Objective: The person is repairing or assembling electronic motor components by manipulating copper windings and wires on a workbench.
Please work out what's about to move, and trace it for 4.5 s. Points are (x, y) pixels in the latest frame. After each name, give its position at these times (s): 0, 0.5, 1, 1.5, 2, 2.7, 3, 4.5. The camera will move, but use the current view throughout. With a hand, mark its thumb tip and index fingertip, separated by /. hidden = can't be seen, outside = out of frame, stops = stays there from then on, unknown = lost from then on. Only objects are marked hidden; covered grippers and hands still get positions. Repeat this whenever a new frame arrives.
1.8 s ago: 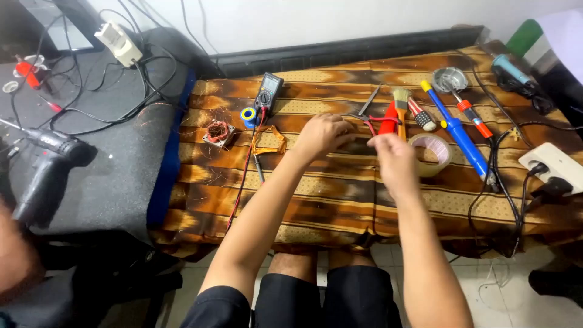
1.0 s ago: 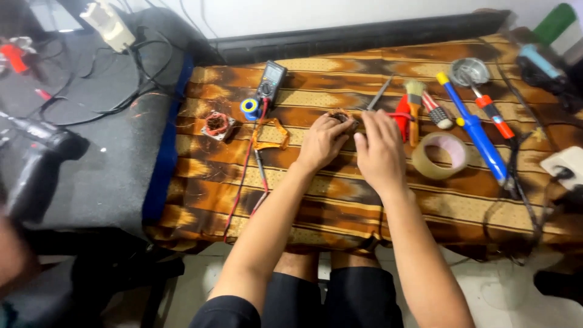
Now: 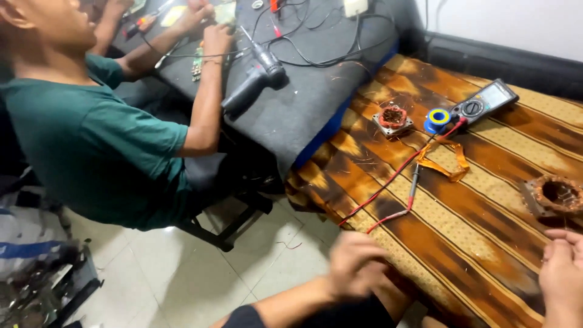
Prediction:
thin copper wire strand: (565, 224) (554, 219) hidden hidden outside (459, 251) (543, 221) outside
left hand: (382, 263)/(385, 255) (167, 163)/(183, 147) (402, 176)/(408, 169) (529, 216)/(552, 196) outside (464, 271)/(464, 273) (554, 231)/(553, 196) outside
right hand: (560, 242)/(551, 234) (553, 241)/(537, 233) (569, 244)/(559, 238) outside outside outside (566, 235)/(564, 234) outside

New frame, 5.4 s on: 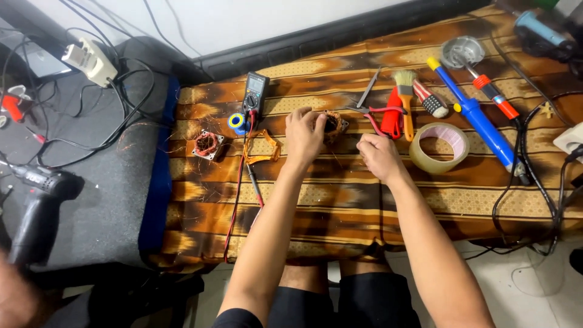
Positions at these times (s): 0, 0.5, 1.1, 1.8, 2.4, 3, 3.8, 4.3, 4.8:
thin copper wire strand: (351, 139) (347, 140) (346, 140) (336, 154) (333, 158) (363, 132) (363, 140) (354, 137) (348, 133)
left hand: (323, 117)/(320, 117) (324, 122)/(326, 127) (327, 123)/(324, 128) (331, 126)/(327, 129) (329, 126)/(327, 129) (366, 143)/(363, 133) (362, 145)/(363, 145) (356, 142)/(355, 139) (321, 124)/(320, 122)
right hand: (363, 147)/(364, 157) (359, 147)/(359, 158) (357, 148)/(359, 159) (349, 145)/(352, 155) (345, 144)/(352, 144) (368, 125)/(363, 119) (378, 119)/(371, 120) (354, 130)/(350, 133) (353, 142)/(351, 152)

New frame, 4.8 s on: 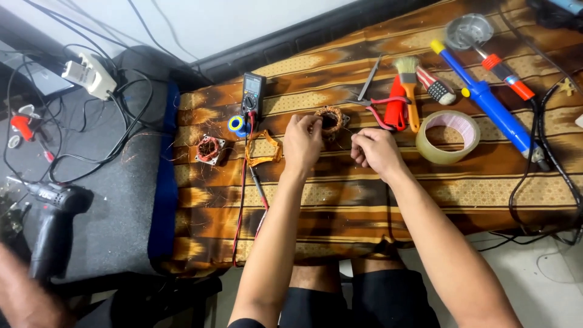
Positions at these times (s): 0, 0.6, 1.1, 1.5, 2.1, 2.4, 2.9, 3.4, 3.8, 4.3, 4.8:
large copper-wound motor stator: (331, 121) (330, 121) (329, 122) (330, 122) (328, 123) (330, 121) (333, 119) (328, 126) (326, 127) (325, 126) (322, 129)
thin copper wire strand: (347, 130) (341, 143) (339, 139) (336, 134) hidden hidden hidden (351, 152) (340, 169) (366, 150) hidden
left hand: (319, 122)/(318, 121) (324, 122)/(321, 121) (332, 124)/(330, 124) (331, 124)/(330, 127) (329, 115)/(325, 118) (331, 118)/(327, 124) (331, 122)/(335, 120) (326, 131)/(335, 125) (328, 132)/(334, 125) (328, 130)/(333, 123) (329, 135)/(331, 128)
right hand: (353, 139)/(351, 150) (346, 139)/(344, 151) (344, 137)/(340, 147) (342, 134)/(338, 139) (347, 124)/(338, 128) (344, 126)/(340, 110) (345, 125)/(341, 107) (463, 162)/(467, 158) (358, 160)/(356, 155) (425, 169)/(412, 169) outside

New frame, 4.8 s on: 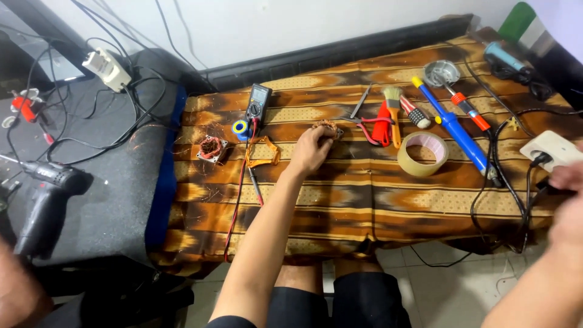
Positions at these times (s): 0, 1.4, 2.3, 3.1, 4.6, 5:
left hand: (331, 141)/(333, 135) (333, 139)/(335, 135) (368, 183)/(374, 163) (295, 225)/(291, 203) (319, 171)/(322, 173) (336, 178)/(335, 169)
right hand: (569, 161)/(555, 159) (362, 157)/(353, 156) (555, 228)/(536, 222) (361, 139)/(353, 137) (327, 162)/(322, 158) (336, 155)/(332, 160)

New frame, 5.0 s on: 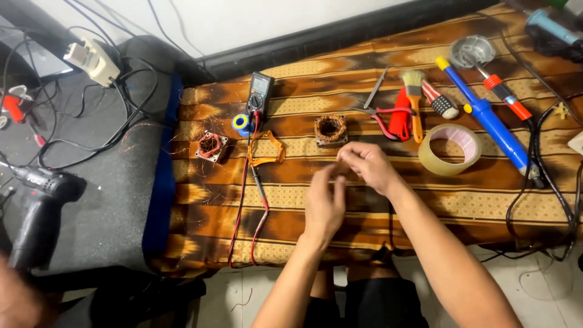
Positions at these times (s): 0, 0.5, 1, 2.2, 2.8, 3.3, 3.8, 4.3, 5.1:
thin copper wire strand: (336, 164) (335, 158) (345, 149) (351, 152) (345, 145) (342, 148) (339, 152) (341, 151) (344, 151)
left hand: (342, 177)/(341, 167) (326, 156)/(327, 155) (345, 142)/(341, 122) (327, 129)/(325, 127) (335, 134)/(334, 134) (329, 131)/(327, 132) (321, 140)/(332, 132) (348, 146)/(346, 134) (332, 151)/(337, 131)
right hand: (342, 151)/(337, 156) (344, 159)/(341, 162) (350, 150)/(348, 154) (368, 151)/(367, 155) (354, 148)/(353, 150) (360, 142)/(343, 136) (352, 155)/(345, 156) (507, 263)/(495, 264) (355, 164)/(347, 158)

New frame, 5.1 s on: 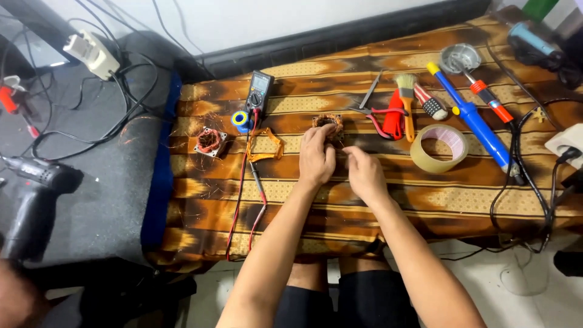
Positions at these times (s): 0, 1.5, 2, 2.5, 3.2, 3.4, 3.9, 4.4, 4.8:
thin copper wire strand: (341, 146) (339, 139) (339, 149) (335, 143) (363, 155) (358, 157) (324, 163) (322, 167) hidden
left hand: (329, 145)/(335, 126) (326, 137)/(333, 125) (332, 137)/(330, 131) (326, 134)/(329, 127) (352, 175)/(349, 172) (336, 178)/(333, 180) (338, 179)/(332, 181) (339, 186)/(335, 188) (340, 184)/(335, 170)
right hand: (351, 158)/(343, 152) (351, 139)/(339, 144) (354, 153)/(341, 154) (348, 156)/(339, 153) (390, 156)/(388, 153) (386, 160)/(384, 158) (437, 117)/(441, 110) (365, 155)/(352, 142) (347, 147)/(345, 152)

